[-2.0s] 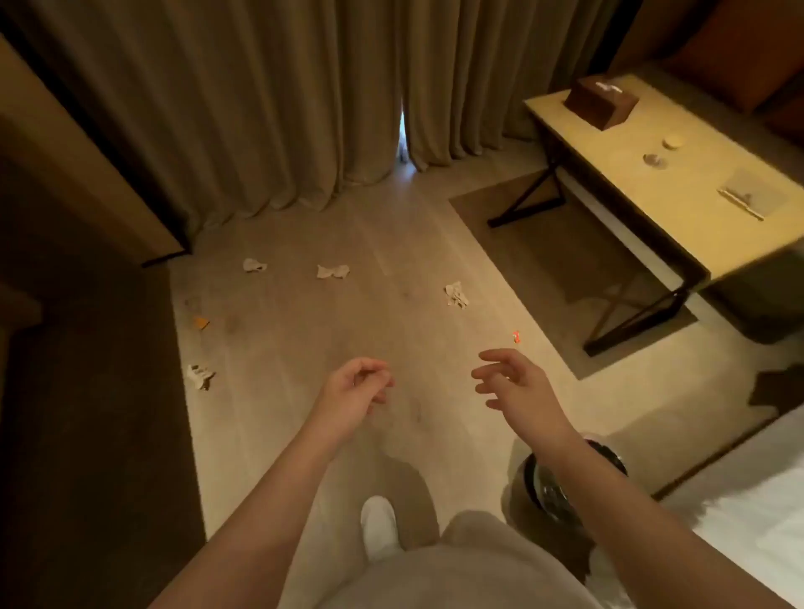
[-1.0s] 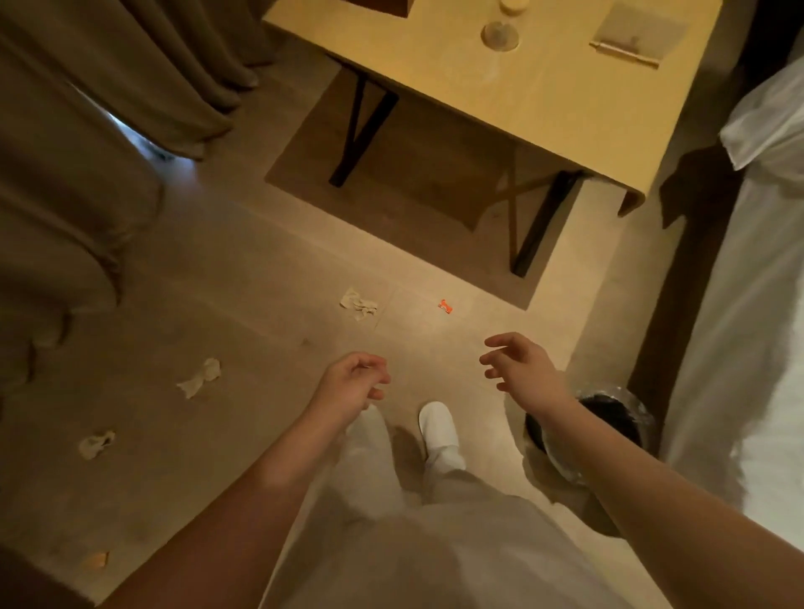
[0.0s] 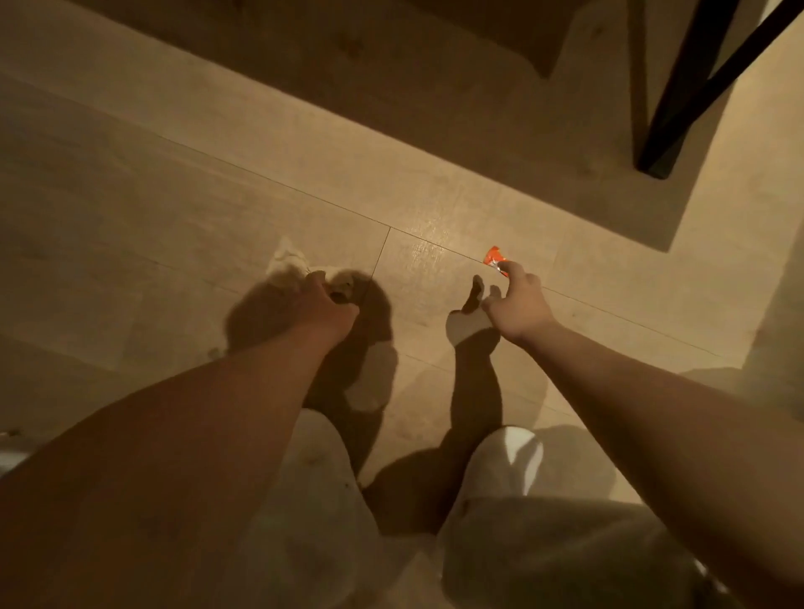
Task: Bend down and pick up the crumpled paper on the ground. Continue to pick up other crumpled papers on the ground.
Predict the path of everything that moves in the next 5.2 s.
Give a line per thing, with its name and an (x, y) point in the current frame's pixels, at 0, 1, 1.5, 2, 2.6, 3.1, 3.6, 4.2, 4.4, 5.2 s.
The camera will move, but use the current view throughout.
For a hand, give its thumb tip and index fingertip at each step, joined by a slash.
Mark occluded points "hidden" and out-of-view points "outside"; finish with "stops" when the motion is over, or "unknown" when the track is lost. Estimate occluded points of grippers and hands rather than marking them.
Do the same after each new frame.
crumpled white paper: (301, 266) (350, 301) (221, 474) hidden hidden outside hidden hidden hidden hidden
small red candy wrapper: (496, 260) (471, 280) (439, 380) hidden hidden hidden hidden hidden hidden hidden
left hand: (356, 309)/(327, 275) (359, 306)/(351, 307) (154, 512)/(171, 458) unknown
right hand: (489, 293)/(502, 260) (465, 281)/(468, 285) (451, 405)/(419, 403) unknown

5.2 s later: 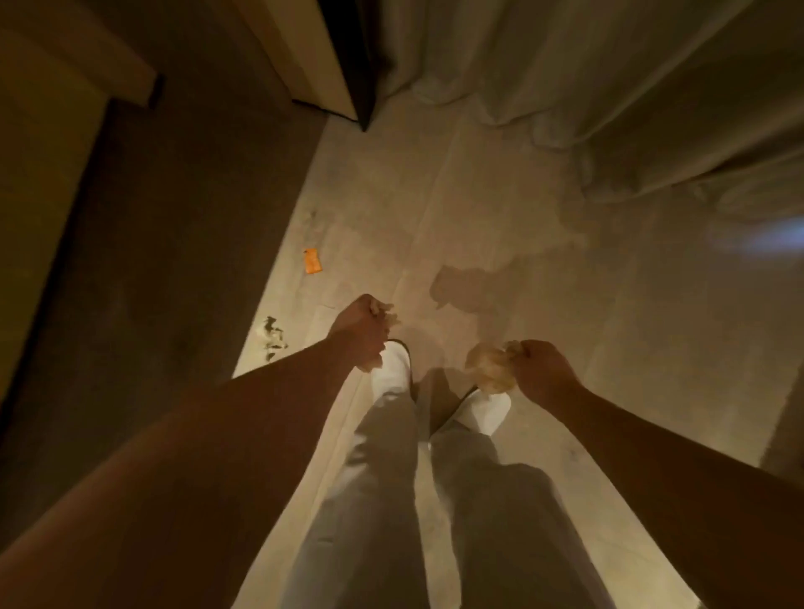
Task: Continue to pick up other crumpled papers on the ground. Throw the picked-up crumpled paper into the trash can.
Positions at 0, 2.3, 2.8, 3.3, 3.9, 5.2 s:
twisted crumpled white paper: (492, 367) (324, 288) (321, 299) (318, 311) (203, 486) outside
orange wrapper: (312, 261) (306, 261) (308, 255) (315, 291) (194, 434) hidden
torn crumpled white paper: (270, 337) (280, 336) (285, 338) (273, 333) (121, 416) outside
left hand: (375, 314)/(381, 315) (269, 348)/(268, 340) (275, 344)/(269, 337) (262, 337)/(265, 344) (78, 436)/(111, 436) outside
right hand: (516, 356)/(507, 368) (305, 270)/(308, 263) (312, 271)/(311, 256) (313, 288)/(322, 288) (205, 437)/(192, 438) outside

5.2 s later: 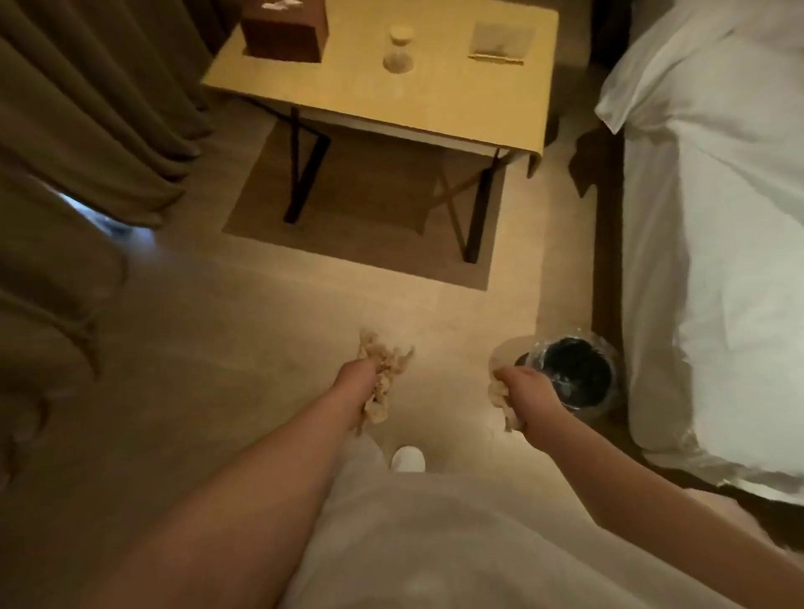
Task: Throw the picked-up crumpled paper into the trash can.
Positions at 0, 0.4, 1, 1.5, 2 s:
twisted crumpled white paper: (502, 399) (604, 377) (631, 396) (589, 386) hidden
orange wrapper: hidden hidden hidden (609, 377) (610, 351)
torn crumpled white paper: (383, 358) (512, 288) (589, 327) (582, 353) hidden
left hand: (383, 362)/(390, 375) (505, 288)/(509, 299) (594, 322)/(576, 327) (583, 349)/(578, 353) (591, 339)/(588, 343)
right hand: (497, 376)/(494, 385) (611, 353)/(601, 362) (654, 378)/(633, 387) (598, 380)/(589, 379) (606, 383)/(593, 385)

